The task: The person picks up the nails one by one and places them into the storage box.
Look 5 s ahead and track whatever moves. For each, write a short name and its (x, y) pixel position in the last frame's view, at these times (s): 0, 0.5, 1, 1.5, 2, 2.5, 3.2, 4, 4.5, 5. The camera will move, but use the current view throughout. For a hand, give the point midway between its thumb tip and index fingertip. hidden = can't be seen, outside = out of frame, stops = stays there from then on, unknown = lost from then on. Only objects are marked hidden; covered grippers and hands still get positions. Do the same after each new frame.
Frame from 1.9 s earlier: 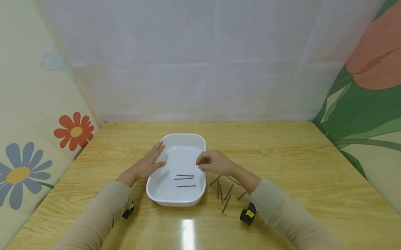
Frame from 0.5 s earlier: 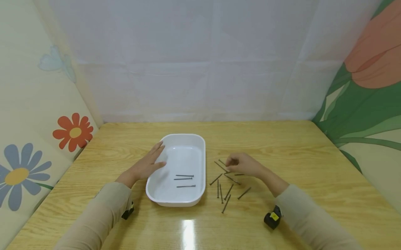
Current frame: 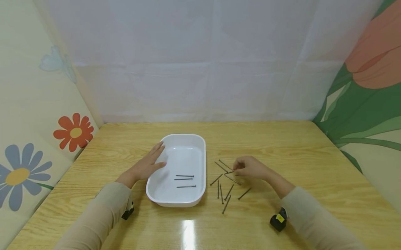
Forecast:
dark metal nail: (242, 175) (242, 175) (242, 175) (242, 175) (243, 174) (238, 171) (230, 167) (211, 161) (201, 160) (195, 160)
right hand: (238, 173) (242, 174) (246, 176) (248, 178) (243, 175) (238, 173) (230, 169) (213, 164) (203, 162) (197, 162)

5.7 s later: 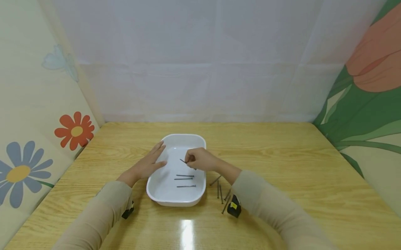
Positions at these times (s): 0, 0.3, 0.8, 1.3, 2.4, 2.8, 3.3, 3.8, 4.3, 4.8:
right hand: (189, 165) (187, 167) (186, 167) (186, 169) (184, 170) (184, 168) (181, 168) (182, 170) (189, 169) (197, 167)

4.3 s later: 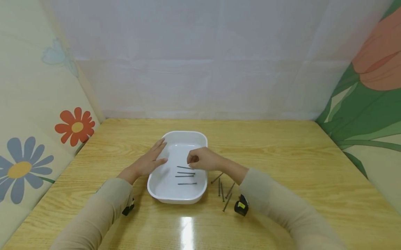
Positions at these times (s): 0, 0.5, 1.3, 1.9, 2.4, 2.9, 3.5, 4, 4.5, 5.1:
dark metal nail: hidden hidden hidden (232, 171) (232, 171) (232, 171) (234, 172) (234, 171) (231, 167) (226, 163)
right hand: (191, 167) (200, 166) (217, 168) (228, 167) (233, 167) (237, 170) (239, 174) (238, 172) (233, 168) (228, 165)

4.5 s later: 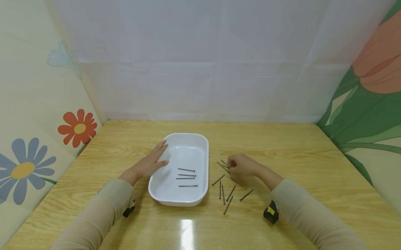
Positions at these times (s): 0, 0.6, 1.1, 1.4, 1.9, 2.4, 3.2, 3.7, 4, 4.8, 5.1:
dark metal nail: (231, 169) (226, 165) (218, 161) (212, 160) (204, 159) (197, 160) (188, 167) (185, 173) stops
right hand: (233, 170) (228, 167) (220, 163) (214, 163) (207, 162) (200, 162) (191, 169) (187, 175) stops

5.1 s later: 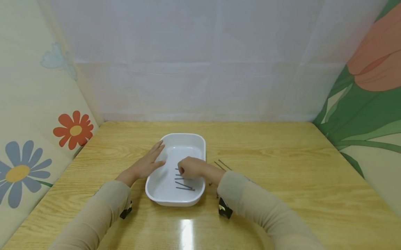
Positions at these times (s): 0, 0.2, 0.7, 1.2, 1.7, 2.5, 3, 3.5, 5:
dark metal nail: (225, 165) (225, 165) (225, 165) (225, 165) (225, 165) (225, 165) (225, 165) (225, 165) (213, 154)
right hand: (184, 177) (183, 175) (184, 170) (190, 167) (203, 161) (219, 162) (225, 162) (228, 164) (213, 154)

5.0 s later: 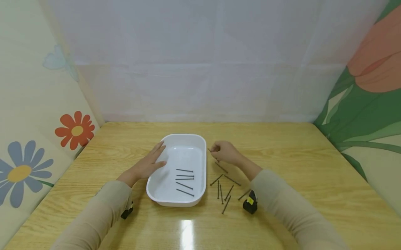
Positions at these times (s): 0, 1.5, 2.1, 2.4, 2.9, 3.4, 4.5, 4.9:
dark metal nail: (214, 155) (185, 167) (184, 172) stops
right hand: (214, 154) (184, 166) (182, 173) (183, 174) (182, 175) (182, 169) (197, 164) (205, 165)

